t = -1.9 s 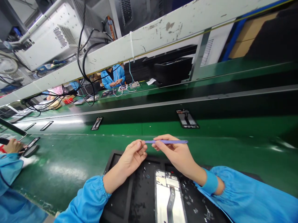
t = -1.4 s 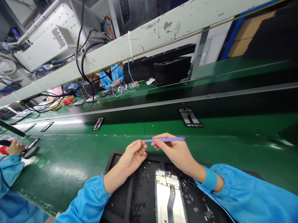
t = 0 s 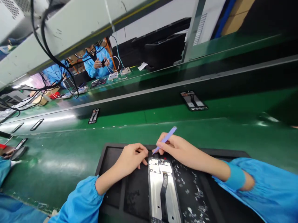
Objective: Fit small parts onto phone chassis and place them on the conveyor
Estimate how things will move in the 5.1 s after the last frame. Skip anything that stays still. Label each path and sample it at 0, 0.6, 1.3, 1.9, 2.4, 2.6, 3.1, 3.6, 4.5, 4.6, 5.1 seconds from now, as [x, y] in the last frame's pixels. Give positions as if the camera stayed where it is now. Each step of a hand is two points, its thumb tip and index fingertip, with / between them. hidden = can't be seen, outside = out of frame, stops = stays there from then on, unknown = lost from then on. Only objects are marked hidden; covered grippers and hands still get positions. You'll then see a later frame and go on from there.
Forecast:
purple tweezers: [165, 140] [164, 144] [172, 134] [169, 136] [171, 131] [175, 133] [185, 150] [183, 150] [171, 145] [170, 145] [187, 143]
phone chassis with silver plate and black flex cable: [164, 191] [164, 191] [164, 191] [164, 191] [164, 191] [164, 191] [171, 200] [146, 136] [150, 109] stops
phone chassis with copper patch and black flex cable: [94, 116] [94, 116] [94, 116] [94, 116] [94, 116] [94, 116] [94, 116] [94, 116] [110, 108] [111, 108] [116, 117]
left hand: [150, 154]/[148, 154] [152, 158]/[155, 162] [154, 157]/[153, 164] [154, 156]/[152, 163] [154, 156]/[151, 163] [154, 156]/[151, 162] [179, 216]/[159, 176] [145, 145]/[140, 127] [117, 111]/[111, 110] [116, 113]/[111, 111] [123, 119]/[113, 114]
right hand: [155, 141]/[160, 148] [157, 147]/[159, 152] [161, 135]/[163, 140] [160, 137]/[162, 143] [162, 132]/[163, 135] [165, 136]/[169, 142] [176, 159]/[180, 158] [176, 155]/[181, 160] [165, 153]/[175, 156] [165, 154]/[175, 158] [176, 149]/[186, 154]

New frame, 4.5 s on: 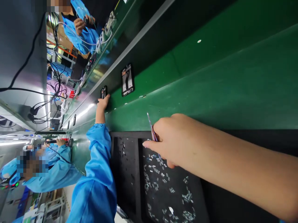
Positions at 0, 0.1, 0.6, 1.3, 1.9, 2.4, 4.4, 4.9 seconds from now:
purple tweezers: [152, 129] [152, 129] [155, 131] [123, 154] [135, 154] [140, 168] [139, 151] [135, 153]
phone chassis with copper patch and black flex cable: [104, 93] [104, 93] [100, 106] [137, 207] [141, 193] [144, 188] stops
left hand: [107, 95]/[102, 96] [107, 97]/[103, 97] [105, 107]/[96, 104] outside/[132, 184] [137, 194]/[140, 184] [137, 195]/[141, 186] unknown
right hand: [143, 140]/[155, 144] [145, 141]/[156, 145] [142, 142]/[153, 149] [110, 152]/[125, 163] [127, 153]/[134, 166] [133, 164]/[131, 162] [126, 159]/[137, 155] [123, 159]/[129, 157]

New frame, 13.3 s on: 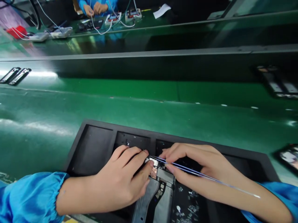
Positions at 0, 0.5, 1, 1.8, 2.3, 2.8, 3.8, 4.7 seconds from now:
purple tweezers: [203, 176] [216, 162] [210, 132] [166, 126] [160, 133] [203, 154] [184, 153] [182, 149]
left hand: [147, 177]/[152, 164] [151, 190]/[157, 171] outside/[175, 209] [157, 218]/[172, 205] [155, 216]/[173, 206] [143, 178]/[148, 166] [147, 159]/[148, 157] [147, 156]/[148, 154]
right hand: [168, 164]/[167, 166] [174, 149]/[174, 143] [174, 132]/[173, 139] [148, 133]/[146, 137] [144, 137]/[144, 142] [171, 145]/[176, 151] [166, 145]/[176, 158] [167, 146]/[173, 154]

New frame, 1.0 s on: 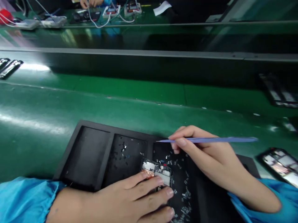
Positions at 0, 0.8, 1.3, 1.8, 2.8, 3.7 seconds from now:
purple tweezers: [207, 140] [164, 133] [159, 139] [200, 162] [182, 161] [180, 156]
left hand: outside/[170, 213] outside/[168, 210] [152, 222]/[169, 211] [141, 185]/[146, 171] [145, 164]/[145, 162] [145, 161]/[146, 159]
right hand: [173, 139]/[170, 145] [146, 138]/[143, 142] [142, 142]/[141, 146] [169, 152]/[174, 159] [164, 152]/[174, 166] [165, 153]/[171, 161]

